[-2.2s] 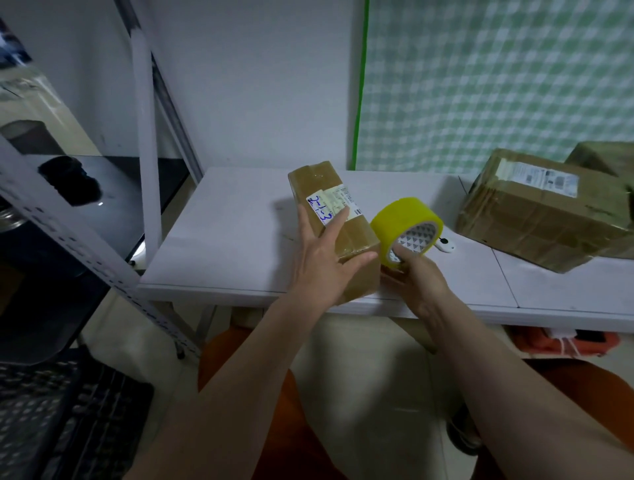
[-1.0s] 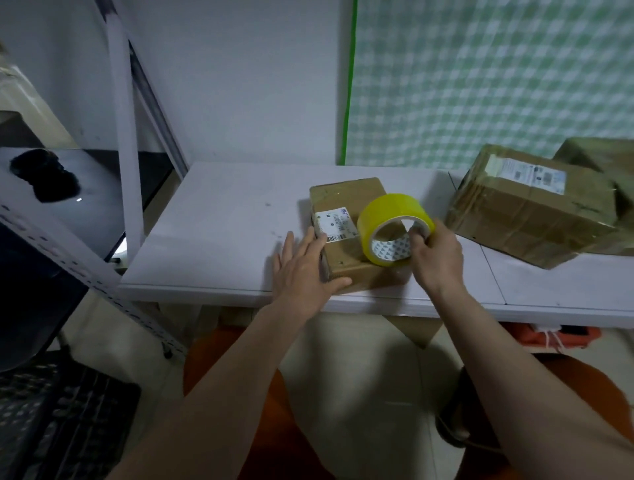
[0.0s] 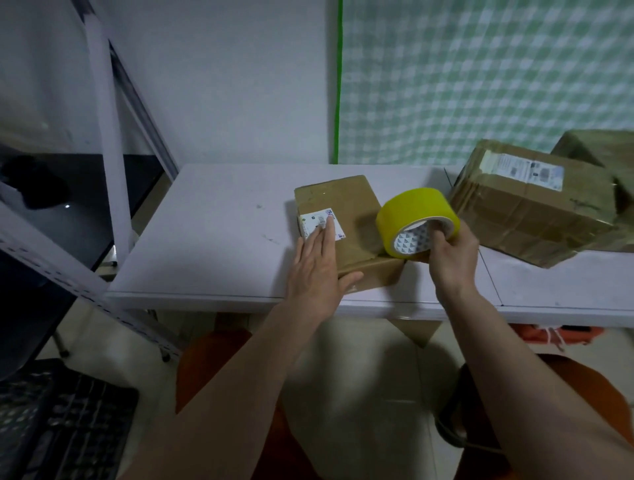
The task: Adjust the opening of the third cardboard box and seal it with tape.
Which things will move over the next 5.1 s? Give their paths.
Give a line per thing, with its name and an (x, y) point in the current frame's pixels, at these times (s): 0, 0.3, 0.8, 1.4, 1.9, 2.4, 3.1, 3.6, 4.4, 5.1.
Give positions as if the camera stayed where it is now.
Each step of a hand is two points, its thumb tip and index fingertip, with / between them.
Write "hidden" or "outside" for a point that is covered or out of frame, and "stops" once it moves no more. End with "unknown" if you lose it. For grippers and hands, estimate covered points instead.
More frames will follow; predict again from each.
small brown cardboard box: (347, 233) (346, 231) (346, 229) (346, 229) (339, 224) (328, 221) (325, 226) (321, 228) (321, 226) (334, 223)
yellow tape roll: (417, 224) (418, 223) (421, 220) (431, 238) (424, 225) (370, 185) (391, 194) (404, 228) (391, 242) (398, 246)
left hand: (362, 267)/(325, 212) (388, 265)/(348, 195) (389, 266)/(349, 199) (390, 266)/(354, 203) (380, 260)/(335, 201) (379, 237)/(335, 185) (384, 250)/(329, 175) (369, 245)/(306, 170) (358, 263)/(356, 199) (357, 264)/(377, 219)
right hand: (433, 226)/(428, 219) (416, 232)/(418, 231) (431, 227)/(423, 220) (435, 243)/(435, 237) (406, 240)/(400, 243) (374, 202)/(369, 210) (383, 213)/(381, 210) (409, 235)/(408, 226) (401, 243)/(403, 238) (437, 254)/(432, 235)

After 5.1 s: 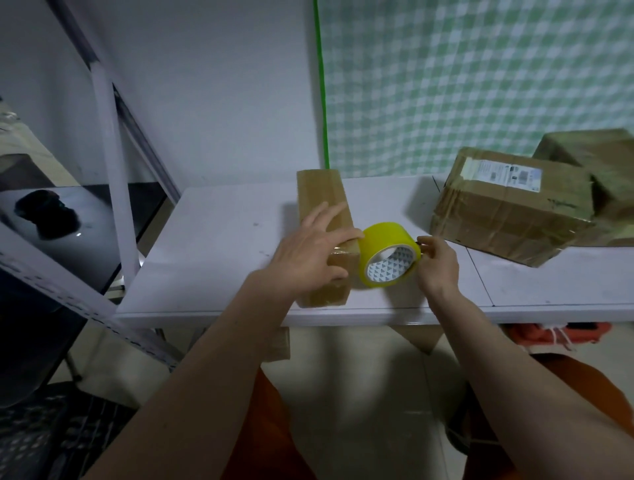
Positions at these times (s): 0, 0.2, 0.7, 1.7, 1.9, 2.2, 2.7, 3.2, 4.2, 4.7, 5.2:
small brown cardboard box: (325, 236) (325, 228) (311, 219) (307, 242) (313, 248) (318, 245) stops
yellow tape roll: (388, 254) (381, 258) (358, 249) (349, 227) (349, 236) (355, 232) (364, 229) (367, 226) (340, 203) (241, 229) (202, 265)
small white box cutter: hidden (414, 246) (404, 247) (383, 250) (387, 259) (389, 276) (382, 277) (371, 276) (388, 275) (396, 274) (396, 274)
left hand: (347, 273)/(362, 230) (337, 266)/(359, 227) (327, 230)/(318, 203) (348, 267)/(293, 271) (351, 272)/(307, 243) (355, 262)/(339, 252) (353, 263)/(350, 247) (354, 258)/(348, 246) (341, 238)/(339, 227) (241, 268)/(242, 254) (203, 302)/(203, 284)
right hand: (426, 259)/(420, 241) (420, 242)/(415, 235) (412, 251)/(404, 254) (375, 257)/(380, 246) (384, 266)/(383, 250) (387, 280)/(385, 265) (373, 277)/(380, 276) (372, 273)/(375, 275) (399, 264)/(400, 252) (237, 245)/(242, 236) (205, 286)/(215, 280)

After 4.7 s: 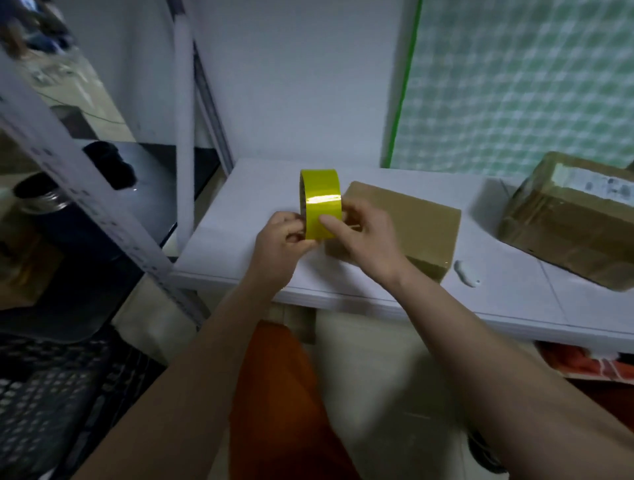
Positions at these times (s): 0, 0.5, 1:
yellow tape roll: (321, 204) (263, 236) (261, 240)
left hand: (311, 244)/(313, 230) (259, 274)/(260, 255) (257, 280)/(255, 255)
right hand: (321, 219)/(325, 211) (266, 257)/(278, 253) (264, 267)/(272, 260)

